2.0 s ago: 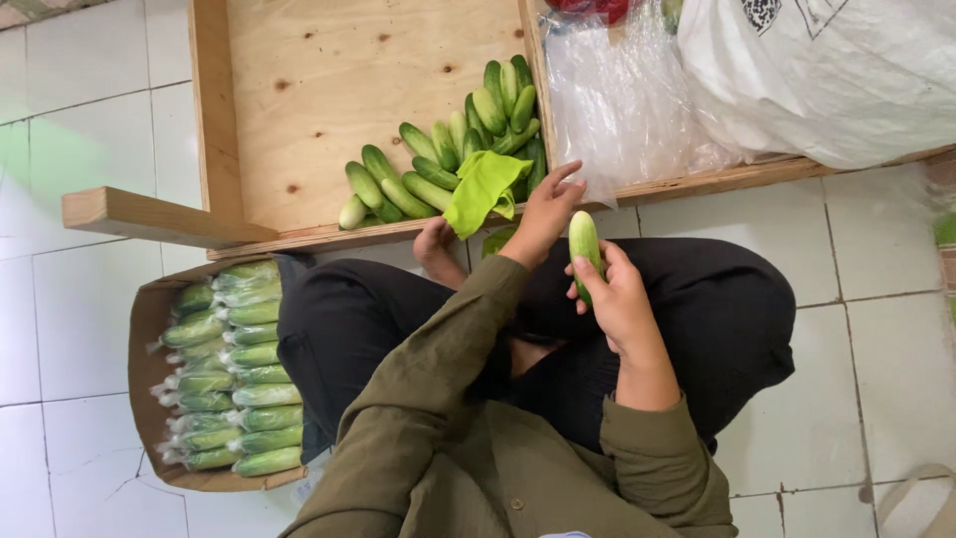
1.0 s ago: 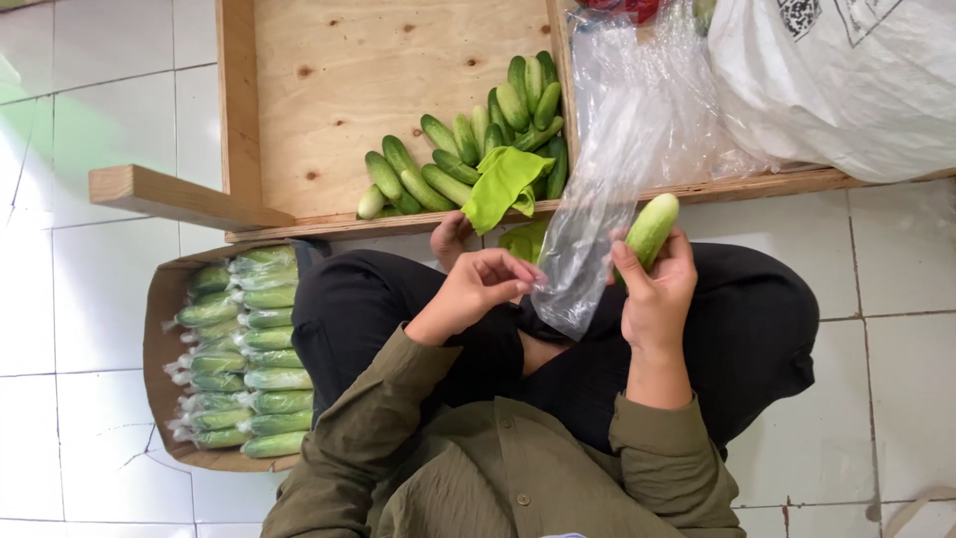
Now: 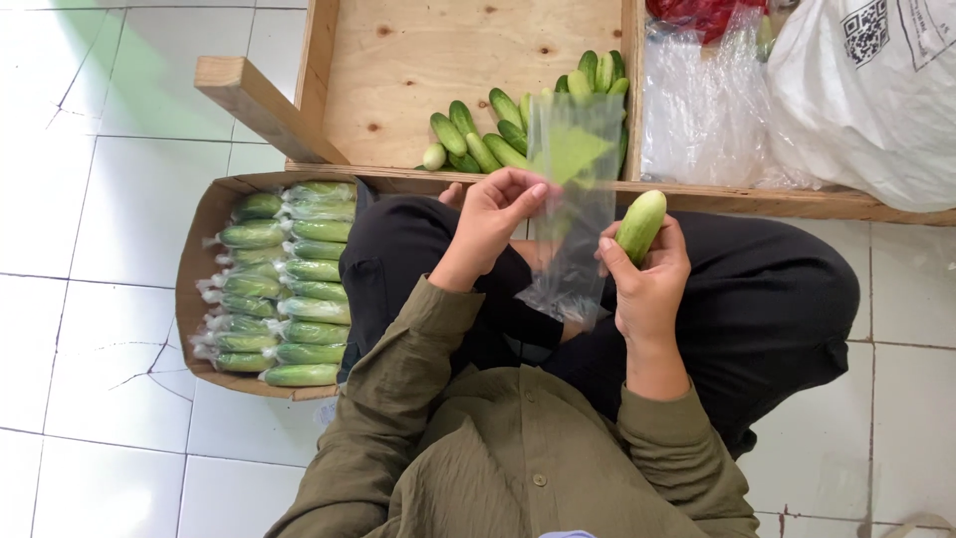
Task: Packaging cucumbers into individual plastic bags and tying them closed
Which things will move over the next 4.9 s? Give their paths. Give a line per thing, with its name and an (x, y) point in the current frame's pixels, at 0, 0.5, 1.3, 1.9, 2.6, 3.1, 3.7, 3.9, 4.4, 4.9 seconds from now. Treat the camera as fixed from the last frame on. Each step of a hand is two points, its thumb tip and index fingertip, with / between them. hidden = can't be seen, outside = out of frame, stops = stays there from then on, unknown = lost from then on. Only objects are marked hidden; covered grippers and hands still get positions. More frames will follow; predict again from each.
pale-tipped green cucumber: (638, 230) (619, 218) (649, 209) (602, 206) (541, 203) (504, 217) hidden hidden hidden hidden
clear plastic bag: (572, 206) (535, 172) (542, 200) (527, 214) (515, 241) (520, 244) (519, 226) (525, 225) (514, 230) (554, 256)
left hand: (545, 185)/(546, 179) (519, 185)/(511, 179) (531, 221)/(514, 210) (519, 209)/(518, 203) (510, 238)/(533, 185) (527, 237)/(523, 195) (535, 253)/(531, 204) (555, 267)/(543, 195) (544, 246)/(551, 248) (568, 283)/(532, 293)
right hand: (602, 238)/(632, 214) (599, 246)/(644, 205) (647, 229)/(678, 197) (598, 224)/(625, 187) (531, 211)/(540, 166) (538, 233)/(542, 199) (540, 205)/(534, 213) (551, 205)/(540, 213) (525, 255)/(569, 147) (559, 228)/(548, 216)

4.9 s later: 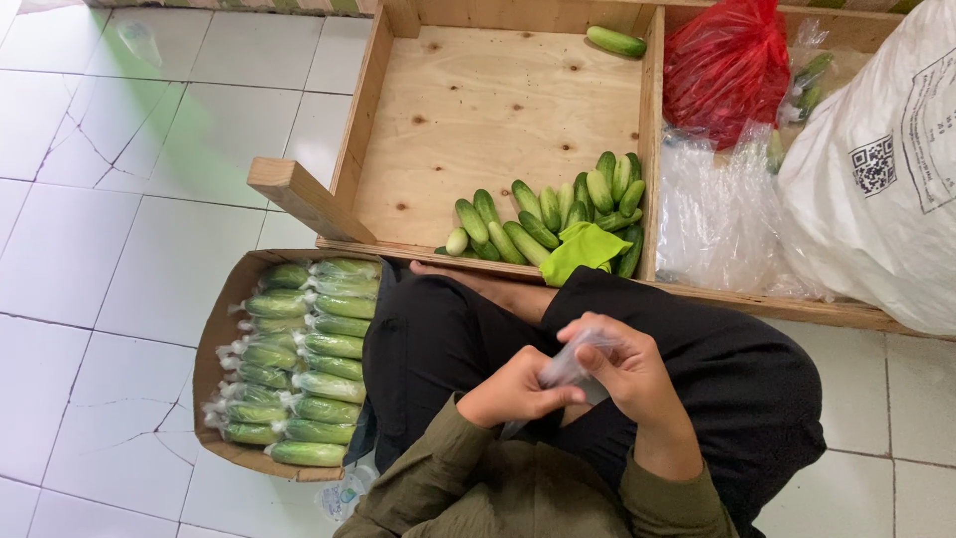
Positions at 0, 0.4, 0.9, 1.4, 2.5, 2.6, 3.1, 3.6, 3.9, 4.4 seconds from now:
pale-tipped green cucumber: hidden (534, 371) (519, 348) (503, 381) (588, 388) (597, 389) hidden hidden hidden hidden
clear plastic bag: (569, 369) (491, 308) (470, 297) (507, 318) (608, 368) (607, 364) (558, 283) (556, 294) (552, 305) (553, 311)
left hand: (581, 395)/(545, 400) (508, 304)/(512, 349) (477, 291)/(496, 337) (518, 325)/(499, 368) (590, 388)/(587, 375) (606, 376)/(605, 367) (564, 255)/(557, 254) (555, 275)/(550, 273) (549, 288)/(545, 287) (551, 291)/(548, 289)
right hand: (576, 348)/(566, 333) (516, 394)/(518, 372) (503, 350)/(506, 336) (524, 382)/(535, 297) (676, 340)/(675, 336) (644, 317)/(652, 305) (537, 288)/(544, 284) (566, 282)/(562, 288) (566, 292)/(562, 294) (561, 299)/(567, 304)

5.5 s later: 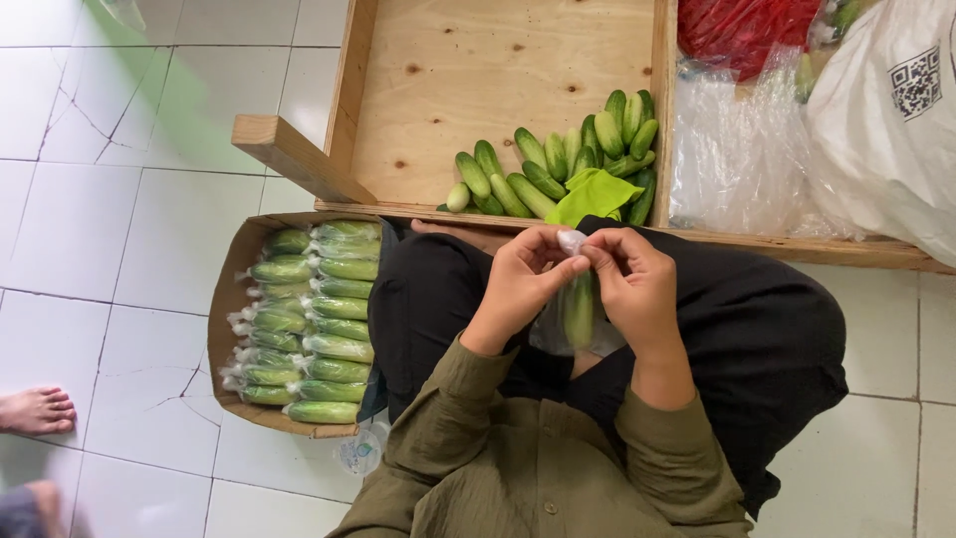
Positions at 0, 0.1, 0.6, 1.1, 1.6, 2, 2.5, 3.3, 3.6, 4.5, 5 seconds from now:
pale-tipped green cucumber: (578, 311) (574, 296) (574, 303) (562, 287) (537, 305) (532, 318) (532, 329) hidden hidden (273, 318) (274, 324)
clear plastic bag: (574, 299) (571, 290) (572, 295) (562, 278) (539, 296) (534, 310) (538, 319) (405, 249) (380, 243) (267, 317) (268, 323)
left hand: (590, 261)/(575, 238) (585, 262)/(574, 239) (572, 266)/(568, 249) (561, 249)/(562, 244) (554, 248)/(551, 236) (542, 267)/(559, 254) (563, 269)/(568, 255) (378, 246)/(408, 264) (354, 245)/(386, 262) (292, 326)/(270, 319) (289, 325)/(267, 319)
right hand: (586, 241)/(587, 250) (586, 240)/(587, 249) (581, 246)/(569, 230) (566, 246)/(571, 253) (562, 247)/(559, 237) (557, 248)/(557, 261) (581, 231)/(583, 241) (429, 273)/(437, 301) (402, 272)/(414, 289) (281, 312)/(273, 289) (276, 304)/(269, 300)

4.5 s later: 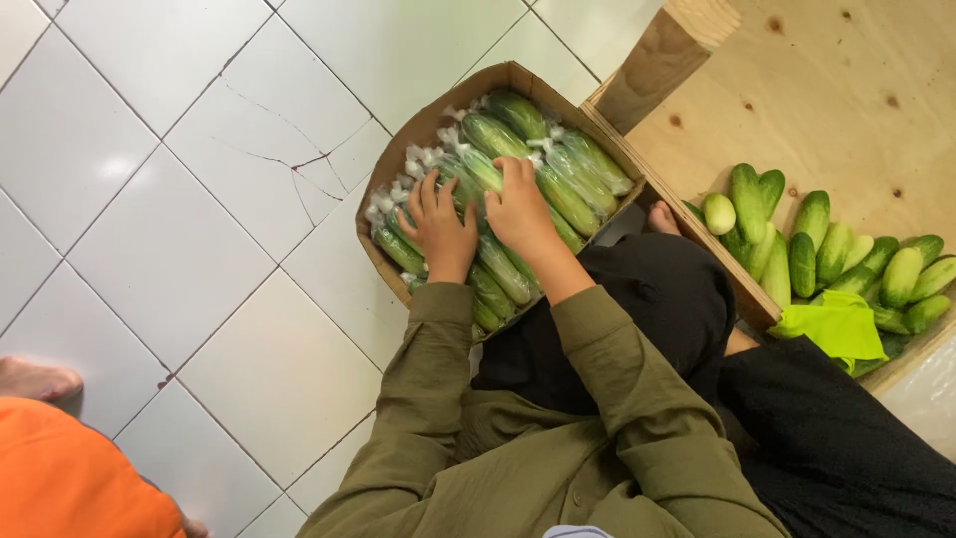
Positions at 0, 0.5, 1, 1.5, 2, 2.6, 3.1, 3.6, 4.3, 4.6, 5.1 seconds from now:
lime green cloth: (831, 327) (831, 327) (831, 327) (858, 338) (794, 323) (907, 364) (865, 333) (885, 320) (846, 316) (871, 330) (899, 338)
small green cucumber: (802, 265) (802, 265) (802, 265) (802, 265) (802, 265) (793, 269) (784, 271) (914, 296) (855, 340) (885, 299) (888, 314)
left hand: (470, 207)/(456, 185) (466, 204)/(454, 183) (471, 212)/(456, 187) (618, 217)/(629, 199) (785, 246)/(795, 236) (779, 250)/(807, 243) (770, 276)/(788, 257) (885, 337)/(929, 294) (877, 363)/(901, 322) (877, 309)/(902, 289) (896, 336)/(917, 301)
right hand: (488, 199)/(494, 168) (471, 174)/(468, 164) (484, 195)/(488, 166) (795, 294)/(824, 277) (810, 342)/(808, 339) outside outside/(945, 354) outside (954, 331)/(900, 330) outside (954, 340)/outside

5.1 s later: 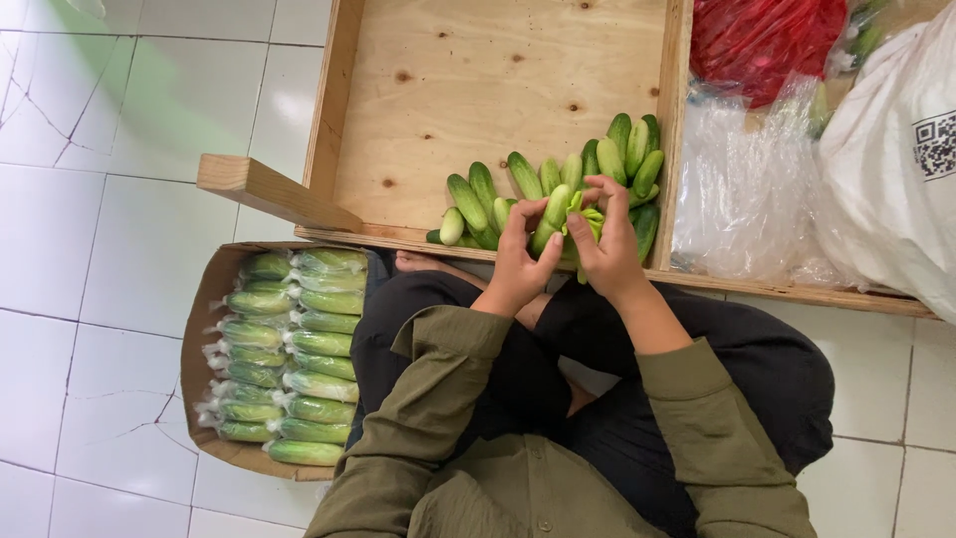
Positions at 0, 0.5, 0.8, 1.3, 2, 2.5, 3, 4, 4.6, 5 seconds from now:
lime green cloth: (587, 223) (590, 225) (602, 259) (552, 237) (556, 236) (578, 232) (574, 232) (564, 226) (567, 218) (572, 223)
small green cucumber: (551, 218) (568, 235) (580, 242) (539, 215) (547, 231) (563, 229) (560, 235) stops
left hand: (558, 232)/(549, 200) (578, 249)/(571, 216) (584, 250)/(584, 233) (512, 200)/(537, 184) (535, 208)/(552, 195) (553, 216)/(566, 202) (545, 218)/(559, 207) (537, 216)/(553, 197) (538, 215)/(552, 198) (551, 219)/(556, 186)
right hand: (575, 213)/(592, 178) (570, 212)/(578, 211) (607, 198)/(599, 217) (546, 237)/(546, 226) (555, 226)/(552, 216) (573, 209)/(572, 198) (584, 207)/(578, 190) (575, 211)/(568, 199) (574, 216)/(567, 208) (579, 210)/(573, 197)

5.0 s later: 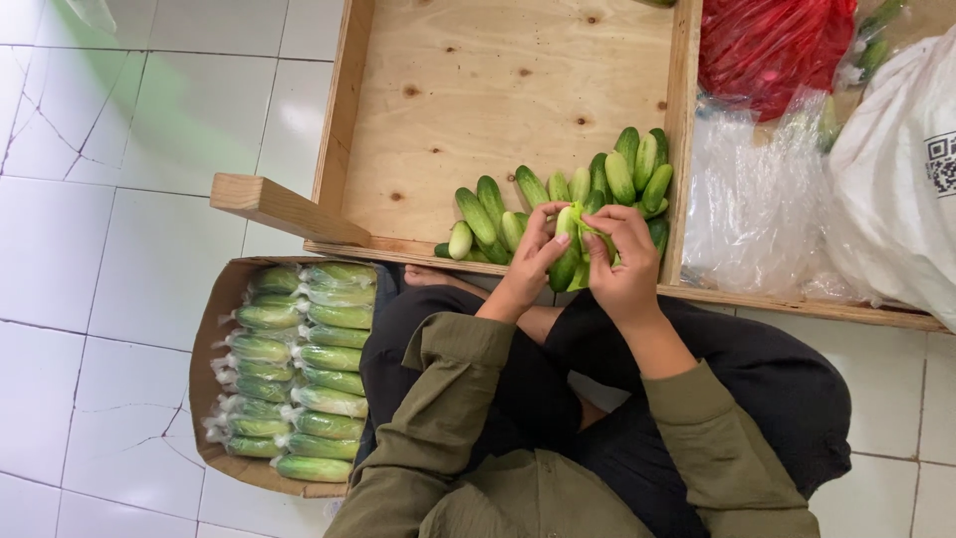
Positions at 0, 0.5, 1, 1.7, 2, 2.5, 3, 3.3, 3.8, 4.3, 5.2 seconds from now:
lime green cloth: (583, 241) (553, 251) (558, 246) (577, 239) (569, 238) (566, 234) (547, 250) (565, 244) (564, 241) (545, 256) (565, 299)
small green cucumber: (563, 247) (551, 229) (551, 239) (557, 258) (551, 254) (557, 255) (542, 247) (550, 267) (548, 264) (539, 235) (573, 261)
left hand: (560, 235)/(564, 202) (542, 210)/(563, 193) (538, 213)/(567, 199) (562, 232)/(578, 223) (550, 226)/(573, 210) (547, 227)/(566, 203) (525, 217)/(546, 207) (547, 229)/(560, 223) (545, 225)/(557, 213) (530, 216)/(539, 205) (560, 235)/(550, 221)
right hand: (589, 228)/(584, 216) (550, 264)/(545, 252) (557, 255)/(551, 245) (585, 237)/(580, 223) (569, 243)/(565, 230) (574, 239)/(566, 225) (547, 267)/(540, 257) (568, 257)/(561, 244) (561, 255)/(555, 245) (545, 269)/(538, 261) (610, 274)/(598, 251)

